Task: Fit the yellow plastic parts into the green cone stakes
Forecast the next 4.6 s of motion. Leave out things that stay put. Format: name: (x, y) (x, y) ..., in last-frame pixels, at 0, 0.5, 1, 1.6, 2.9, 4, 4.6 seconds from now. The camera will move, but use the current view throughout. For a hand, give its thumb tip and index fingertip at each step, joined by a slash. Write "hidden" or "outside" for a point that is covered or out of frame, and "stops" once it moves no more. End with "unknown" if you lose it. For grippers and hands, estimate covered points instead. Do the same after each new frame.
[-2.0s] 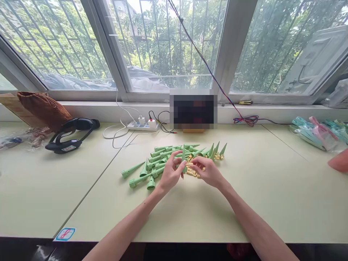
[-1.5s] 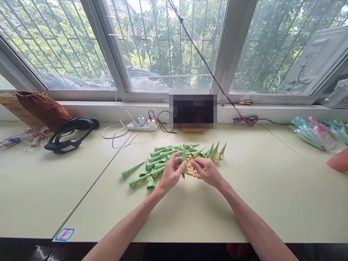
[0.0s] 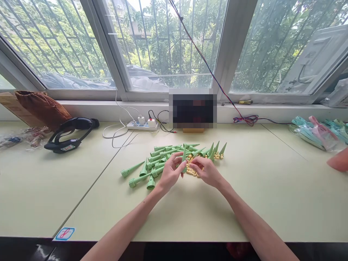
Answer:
right hand: (191, 164)/(191, 169) (189, 166)/(190, 167) (190, 165)/(191, 170) (191, 163)/(196, 173) (191, 166)/(200, 173) stops

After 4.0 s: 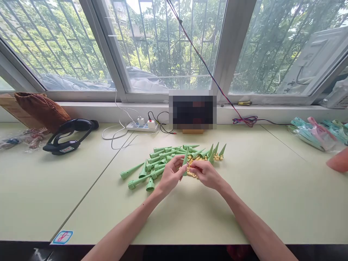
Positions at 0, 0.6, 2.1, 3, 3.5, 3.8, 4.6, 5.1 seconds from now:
green cone stake: (185, 162) (186, 162) (185, 161) (191, 170) (210, 160) (223, 160) (226, 157) (227, 156)
left hand: (189, 165)/(187, 158) (189, 165)/(188, 158) (188, 164)/(186, 157) (195, 173)/(194, 164) (190, 166)/(190, 164) (190, 167)/(190, 168) (191, 168)/(191, 171) (190, 168)/(191, 172)
right hand: (191, 168)/(197, 175) (192, 167)/(199, 175) (190, 166)/(199, 175) (194, 161)/(194, 163) (212, 154)/(215, 159) (222, 151)/(228, 158) (226, 150)/(228, 155) (227, 146)/(230, 148)

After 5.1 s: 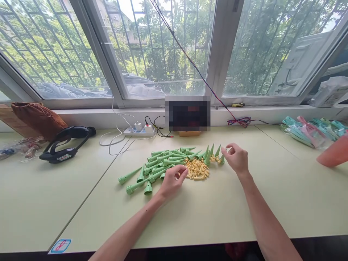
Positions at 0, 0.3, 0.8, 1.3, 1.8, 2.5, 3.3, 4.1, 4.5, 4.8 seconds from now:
green cone stake: (194, 155) (194, 155) (194, 155) (194, 155) (192, 156) (183, 160) (178, 158) (176, 157) stops
left hand: (188, 171)/(188, 174) (189, 173)/(190, 178) (191, 181)/(187, 189) (191, 182)/(185, 189) (191, 182)/(186, 189) (180, 161)/(183, 164) (178, 160)/(180, 159) (175, 160)/(178, 159) stops
right hand: (223, 148)/(226, 149) (225, 147)/(224, 151) (195, 161)/(190, 156) (194, 161)/(187, 157) (193, 161)/(187, 159) (186, 168)/(182, 161) (192, 162)/(189, 162) (185, 175)/(183, 175) (183, 178)/(183, 181) (181, 176)/(182, 180)

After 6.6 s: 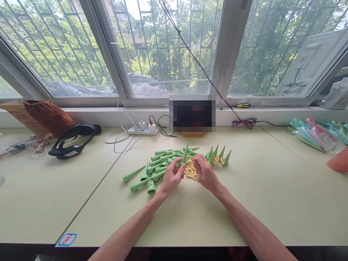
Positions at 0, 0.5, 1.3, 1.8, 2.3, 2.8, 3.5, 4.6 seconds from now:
right hand: (195, 162)/(192, 165) (196, 161)/(196, 168) (193, 163)/(191, 163) (193, 164)/(192, 166) (194, 162)/(196, 171) (194, 164)/(191, 165) (193, 165)/(193, 169) (192, 165)/(190, 166)

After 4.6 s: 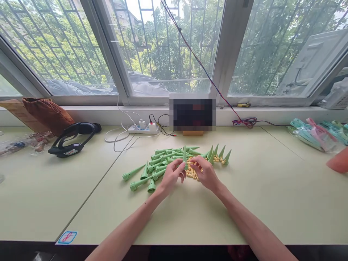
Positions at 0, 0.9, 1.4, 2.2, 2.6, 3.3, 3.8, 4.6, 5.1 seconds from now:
left hand: (186, 162)/(187, 165) (189, 167)/(189, 165) (191, 167)/(189, 167) (189, 165)/(188, 165) (189, 167)/(189, 163) (190, 166)/(190, 165) (187, 163)/(190, 166) (191, 169)/(192, 166) (191, 168)/(192, 166)
right hand: (192, 164)/(190, 165) (193, 163)/(196, 172) (193, 162)/(198, 172) (192, 165)/(193, 170) (193, 165)/(198, 172) (193, 163)/(197, 172) (192, 164)/(192, 168) (193, 163)/(198, 172) (192, 162)/(197, 172)

